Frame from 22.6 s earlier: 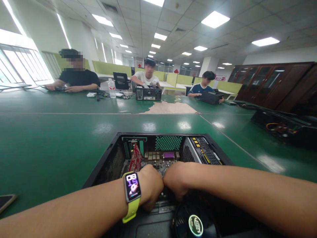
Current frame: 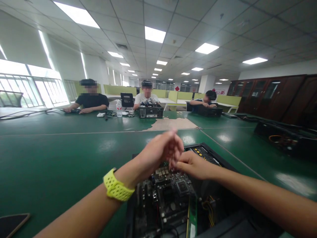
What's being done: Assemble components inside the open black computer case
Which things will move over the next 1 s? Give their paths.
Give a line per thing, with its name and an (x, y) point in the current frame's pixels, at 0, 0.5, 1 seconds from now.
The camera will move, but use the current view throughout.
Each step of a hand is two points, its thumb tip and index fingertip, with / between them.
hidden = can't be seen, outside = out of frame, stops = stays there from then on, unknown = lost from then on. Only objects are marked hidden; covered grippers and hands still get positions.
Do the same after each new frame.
right hand: (173, 167)/(171, 175) (182, 203)/(178, 194) (179, 206)/(173, 202)

